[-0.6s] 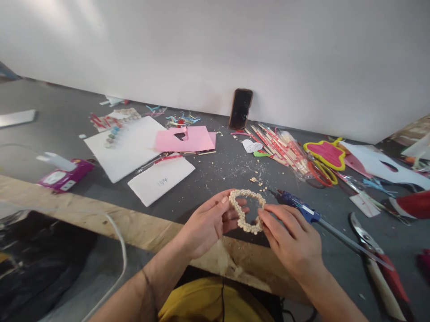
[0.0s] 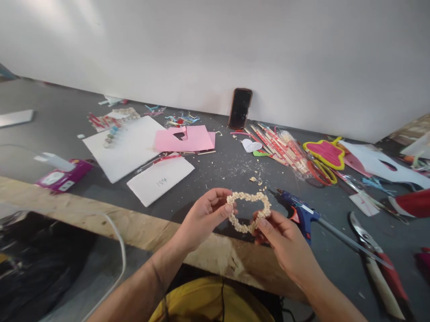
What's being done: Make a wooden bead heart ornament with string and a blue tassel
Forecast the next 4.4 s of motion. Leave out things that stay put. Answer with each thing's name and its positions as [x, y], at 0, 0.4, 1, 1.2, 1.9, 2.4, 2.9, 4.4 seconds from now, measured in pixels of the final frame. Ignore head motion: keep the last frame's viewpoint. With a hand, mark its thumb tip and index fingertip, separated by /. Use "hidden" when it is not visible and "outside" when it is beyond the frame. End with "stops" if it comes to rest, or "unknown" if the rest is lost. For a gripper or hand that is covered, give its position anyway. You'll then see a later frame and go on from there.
wooden bead heart: [249, 211] [241, 212] [235, 214] [235, 214] [238, 204] stops
small wooden bead flower: [253, 180] [253, 180] [253, 180] [253, 180] [253, 180] [253, 180] [253, 180] [263, 188]
left hand: [233, 203]/[232, 196] [233, 204]/[230, 197] [230, 210]/[229, 196] [233, 227]/[228, 195] [227, 230]/[226, 195] [229, 231]/[229, 191] [226, 221]/[224, 183] [233, 215]/[232, 184]
right hand: [257, 217]/[251, 218] [260, 214]/[255, 209] [261, 216]/[251, 211] [261, 216]/[250, 211] [263, 225]/[254, 219] [277, 228]/[271, 221] [265, 228]/[260, 220] [264, 190]/[261, 185]

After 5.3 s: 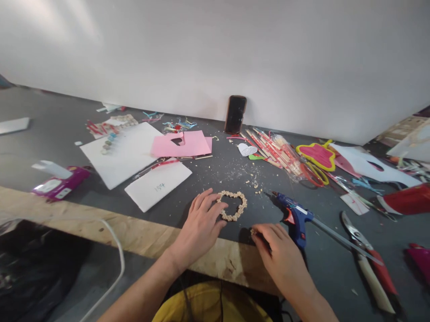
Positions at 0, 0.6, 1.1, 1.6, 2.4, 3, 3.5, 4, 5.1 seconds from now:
thin red string: hidden hidden hidden [299, 168] [321, 132] [352, 157] [329, 151] [309, 158] [276, 170]
left hand: [219, 217]/[226, 207] [234, 206]/[234, 217] [235, 199]/[235, 206] [233, 174]/[239, 165] [306, 142]/[311, 132] [335, 161]/[319, 169] [277, 124]/[273, 139] [313, 164]/[303, 173] [236, 164]/[234, 172]
right hand: [257, 234]/[251, 230] [256, 228]/[250, 227] [294, 197]/[297, 207] [296, 160]/[300, 156] [337, 115]/[339, 124] outside outside [305, 171]/[299, 154] [321, 174]/[315, 175]

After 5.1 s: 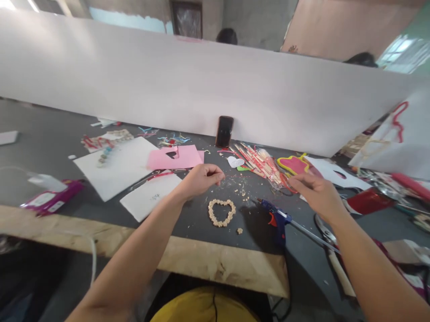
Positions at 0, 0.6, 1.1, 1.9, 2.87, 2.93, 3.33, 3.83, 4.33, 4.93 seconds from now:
scissors with red and yellow handles: [286, 181] [286, 181] [286, 181] [286, 181] [286, 181] [286, 181] [286, 181] [288, 180] [317, 176] [310, 236]
thin red string: [257, 179] [248, 184] [256, 179] [285, 218] [262, 197] [262, 194] [275, 186] [264, 177] [267, 182] [266, 189]
left hand: [224, 175]/[222, 181] [216, 186]/[215, 191] [220, 177]/[222, 179] [243, 179]/[243, 179] [228, 193]/[228, 198] [225, 191]/[223, 198] [226, 184]/[218, 195] [264, 169]/[269, 182] [267, 181]/[262, 172] [267, 184]/[264, 186]
right hand: [290, 181]/[287, 182] [285, 183]/[285, 185] [286, 177]/[284, 174] [348, 269]/[345, 271] [299, 202]/[295, 200] [299, 198]/[296, 195] [332, 188]/[327, 185] [285, 178]/[286, 175] [304, 182]/[307, 167] [296, 252]/[302, 227]

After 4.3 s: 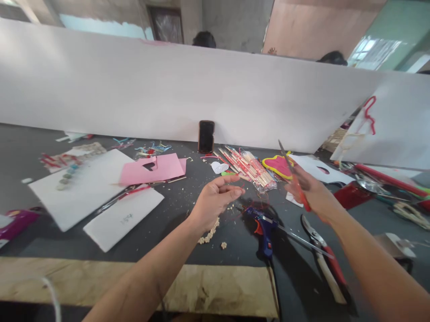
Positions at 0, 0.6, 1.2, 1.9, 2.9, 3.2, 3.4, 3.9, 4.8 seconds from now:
scissors with red and yellow handles: [295, 178] [291, 248] [275, 248] [258, 241] [263, 244] [276, 259] [278, 264] [267, 253] [303, 226]
thin red string: [244, 191] [242, 199] [230, 208] [221, 209] [230, 217] [239, 222] [242, 226] [235, 227] [232, 212]
left hand: [243, 189]/[239, 179] [241, 194]/[241, 195] [231, 201]/[229, 207] [222, 204]/[221, 210] [237, 212]/[238, 221] [246, 218]/[244, 231] [248, 223]/[246, 234] [242, 222]/[241, 229] [231, 194]/[229, 203]
right hand: [285, 184]/[287, 168] [280, 264]/[286, 233] [270, 270]/[273, 234] [256, 261]/[259, 229] [259, 261]/[257, 230] [266, 272]/[264, 236] [270, 276]/[265, 242] [263, 280]/[257, 238] [296, 230]/[302, 212]

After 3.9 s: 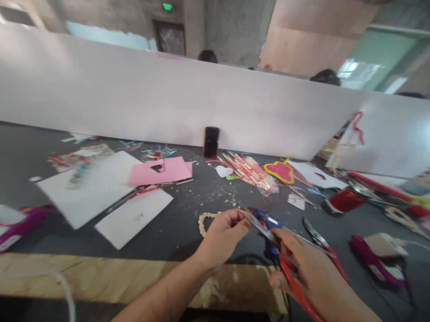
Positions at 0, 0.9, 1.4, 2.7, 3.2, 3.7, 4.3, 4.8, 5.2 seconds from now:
scissors with red and yellow handles: [277, 244] [305, 224] [275, 266] [276, 220] [278, 220] [290, 214] [296, 215] [293, 210] [293, 210]
thin red string: [249, 221] [246, 208] [236, 177] [260, 200] [261, 204] [260, 210] [230, 183] [233, 196] [249, 196]
left hand: [256, 215]/[253, 224] [245, 192]/[242, 200] [237, 159]/[236, 167] [264, 202]/[265, 209] [262, 203]/[263, 210] [260, 206]/[260, 214] [226, 178]/[233, 180] [242, 199]/[242, 210] [232, 201]/[234, 212]
right hand: [274, 271]/[266, 234] [299, 228]/[303, 212] [283, 264]/[256, 276] [287, 213]/[260, 219] [292, 219]/[264, 222] [297, 207]/[276, 211] [288, 203]/[287, 198] [236, 190]/[234, 194] [275, 165]/[278, 171]

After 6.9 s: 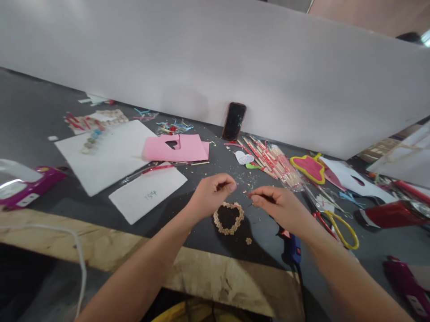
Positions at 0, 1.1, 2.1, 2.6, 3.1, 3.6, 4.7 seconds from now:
thin red string: [243, 192] [248, 192] [249, 199] [247, 200] [247, 194] [252, 194] [248, 199]
left hand: [235, 186]/[236, 192] [239, 183]/[238, 189] [247, 196]/[246, 204] [247, 196]/[247, 202] [247, 186]/[244, 197] [250, 196]/[250, 201] [247, 200]/[248, 198]
right hand: [251, 196]/[248, 197] [259, 197]/[255, 206] [256, 202]/[249, 189] [249, 202]/[244, 190] [252, 189]/[252, 194] [258, 183]/[258, 188] [246, 200]/[246, 206]

